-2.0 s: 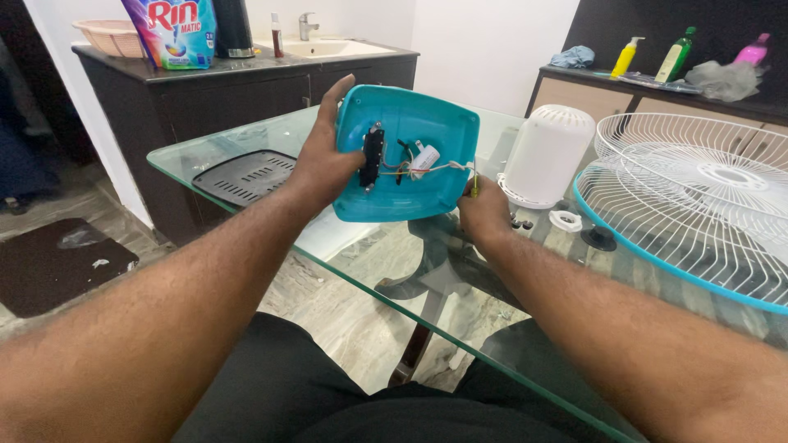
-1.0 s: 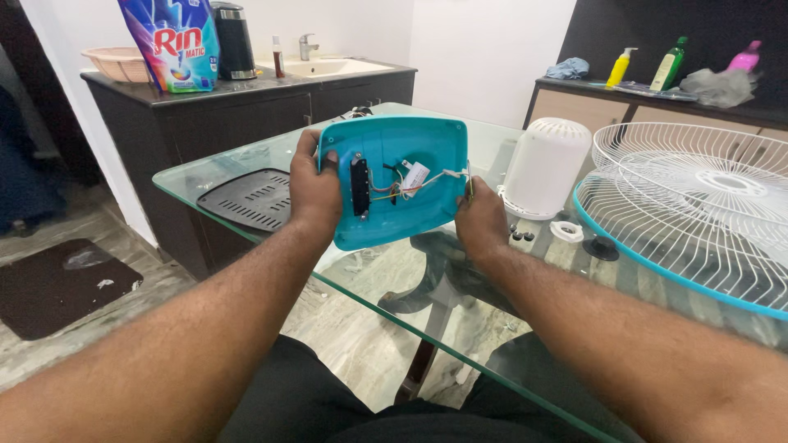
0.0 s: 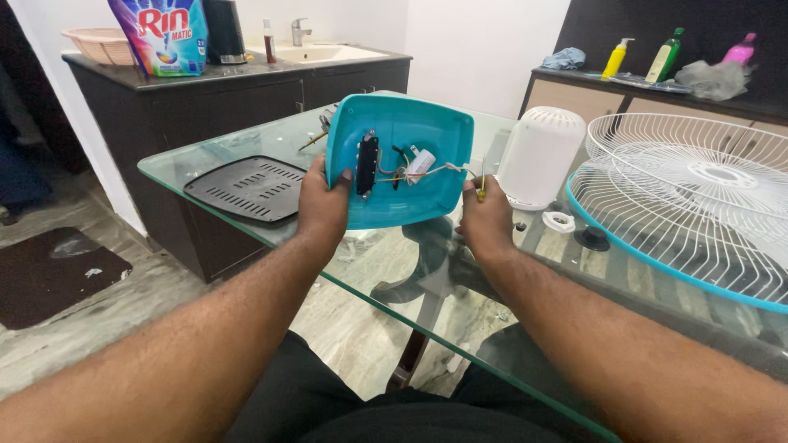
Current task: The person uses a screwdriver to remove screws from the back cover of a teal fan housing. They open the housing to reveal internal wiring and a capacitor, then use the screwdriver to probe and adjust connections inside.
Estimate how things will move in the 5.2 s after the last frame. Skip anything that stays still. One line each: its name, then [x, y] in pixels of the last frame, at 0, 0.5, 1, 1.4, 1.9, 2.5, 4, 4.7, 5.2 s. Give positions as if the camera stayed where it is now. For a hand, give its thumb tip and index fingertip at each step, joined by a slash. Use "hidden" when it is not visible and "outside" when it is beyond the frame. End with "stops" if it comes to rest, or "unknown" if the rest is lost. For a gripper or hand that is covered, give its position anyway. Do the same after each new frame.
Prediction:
yellow-handled screwdriver: [483, 186] [387, 217] [383, 224] [384, 226] [383, 223] [390, 227] [387, 236] stops
left hand: [349, 169]/[346, 158] [356, 172]/[352, 171] [362, 177]/[356, 178] stops
right hand: [465, 182]/[467, 191] [376, 222]/[381, 216] [388, 224]/[379, 234] [390, 221]/[378, 236] [385, 221]/[377, 232] [380, 231]/[379, 234] [394, 224]/[375, 241] [386, 220]/[376, 233] [387, 219]/[375, 243]

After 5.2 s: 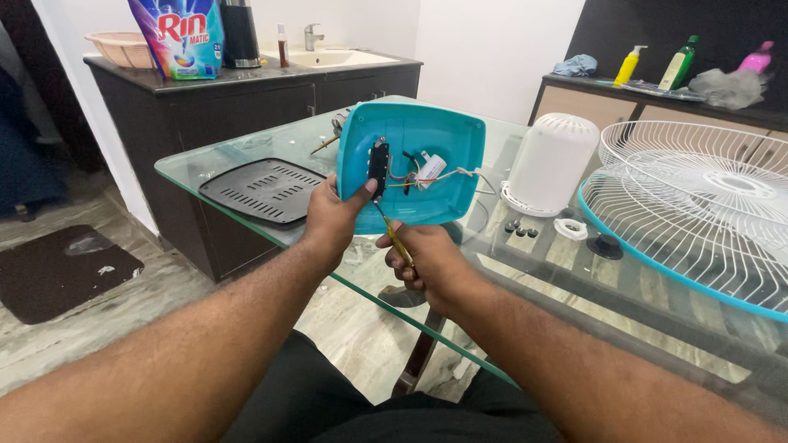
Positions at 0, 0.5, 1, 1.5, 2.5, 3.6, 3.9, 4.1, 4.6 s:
right hand: [397, 220]/[385, 244] [386, 230]/[385, 245] [389, 231]/[388, 244] [386, 233]/[387, 242] [405, 227]/[387, 237] [400, 225]/[390, 226] [399, 227]/[400, 213] [396, 229]/[395, 210] [409, 229]/[395, 221]

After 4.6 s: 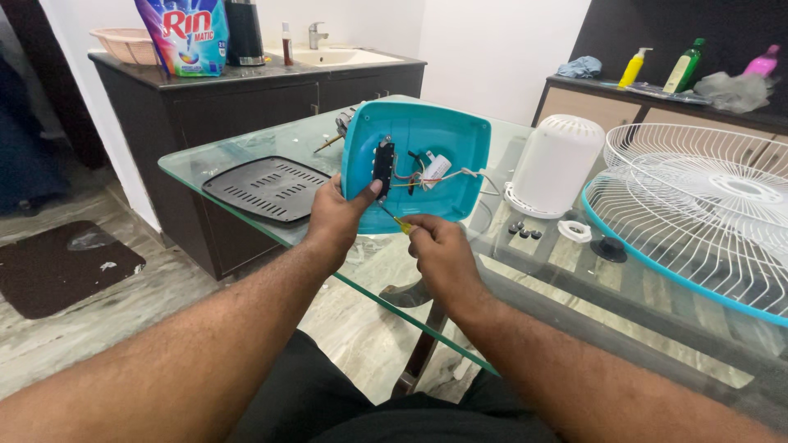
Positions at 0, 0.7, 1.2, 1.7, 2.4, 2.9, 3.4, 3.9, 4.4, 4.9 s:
left hand: [381, 183]/[377, 181] [380, 184]/[374, 184] [381, 183]/[374, 184] [383, 186]/[373, 182] [386, 194]/[370, 184] [389, 200]/[369, 185] [389, 198]/[368, 183] [382, 183]/[376, 181] stops

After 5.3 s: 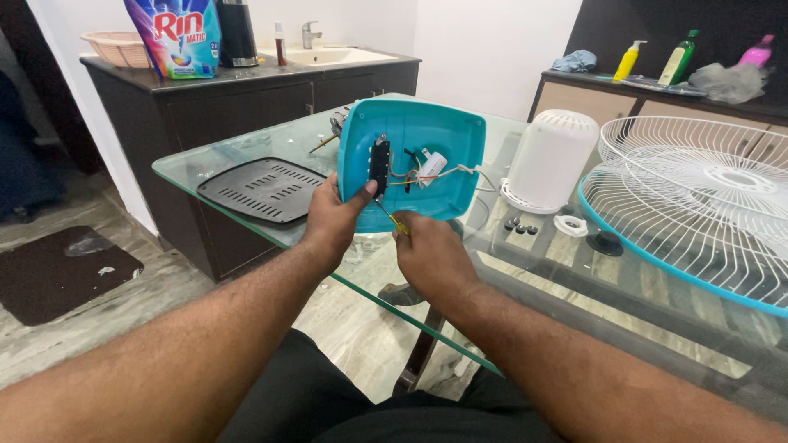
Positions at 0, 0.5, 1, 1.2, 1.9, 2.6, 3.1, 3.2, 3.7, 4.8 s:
right hand: [401, 236]/[401, 228] [407, 216]/[389, 224] [399, 225]/[404, 213] [393, 231]/[398, 231] [403, 210]/[390, 225] [401, 213]/[386, 225] [396, 218]/[394, 214] [405, 228]/[405, 218] [404, 220]/[394, 230] [405, 216]/[391, 225]

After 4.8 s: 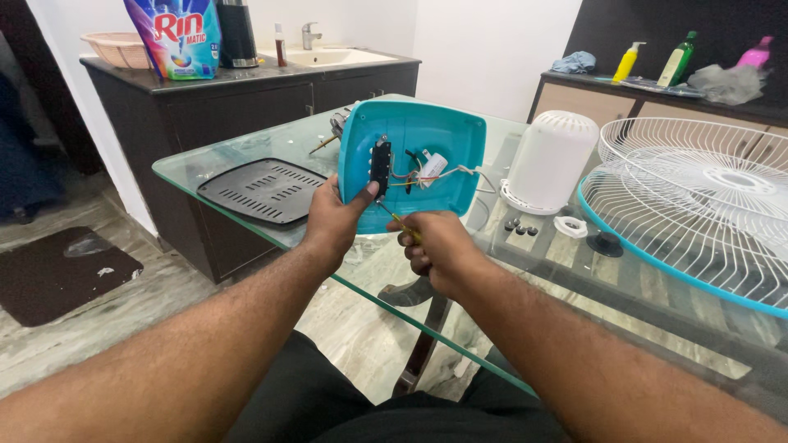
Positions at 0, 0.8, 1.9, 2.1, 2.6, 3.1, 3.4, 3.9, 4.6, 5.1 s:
left hand: [377, 184]/[370, 183] [376, 184]/[372, 183] [376, 185]/[369, 185] [376, 185]/[369, 184] [376, 185]/[372, 184] [377, 185]/[369, 184] [379, 187]/[370, 182] [375, 184]/[371, 186] [355, 189]/[378, 211] [343, 213]/[352, 212]
right hand: [404, 218]/[391, 226] [404, 224]/[391, 236] [404, 219]/[390, 218] [400, 227]/[394, 226] [405, 235]/[395, 233] [401, 231]/[390, 235] [402, 220]/[386, 230] [408, 213]/[386, 223] [407, 214]/[388, 226] [398, 220]/[390, 240]

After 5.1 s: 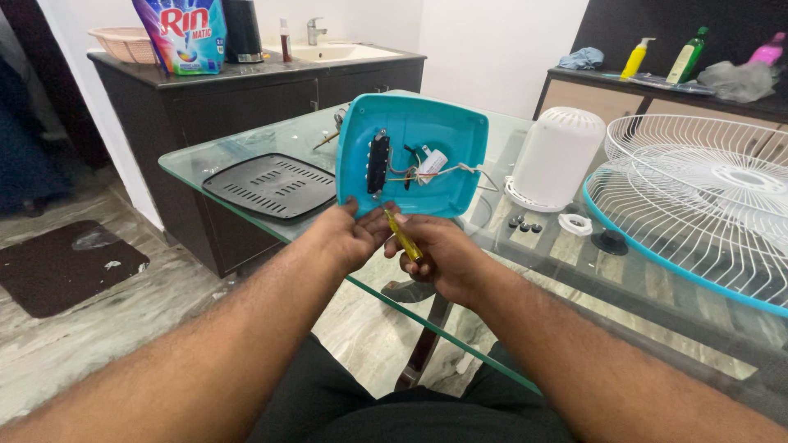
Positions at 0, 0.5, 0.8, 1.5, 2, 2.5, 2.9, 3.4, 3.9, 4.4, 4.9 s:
left hand: [346, 208]/[355, 207] [352, 199]/[366, 199] [357, 194]/[368, 200] [374, 200]/[379, 199] [370, 202]/[376, 198] [376, 201]/[382, 196] [376, 200]/[375, 195] [378, 198]/[375, 195] [374, 198]/[377, 199] stops
right hand: [401, 215]/[393, 235] [400, 218]/[380, 229] [399, 218]/[377, 229] [395, 216]/[379, 228] [396, 219]/[383, 230] [399, 218]/[384, 229] [400, 215]/[388, 227] [396, 214]/[384, 225] [399, 228]/[372, 237] stops

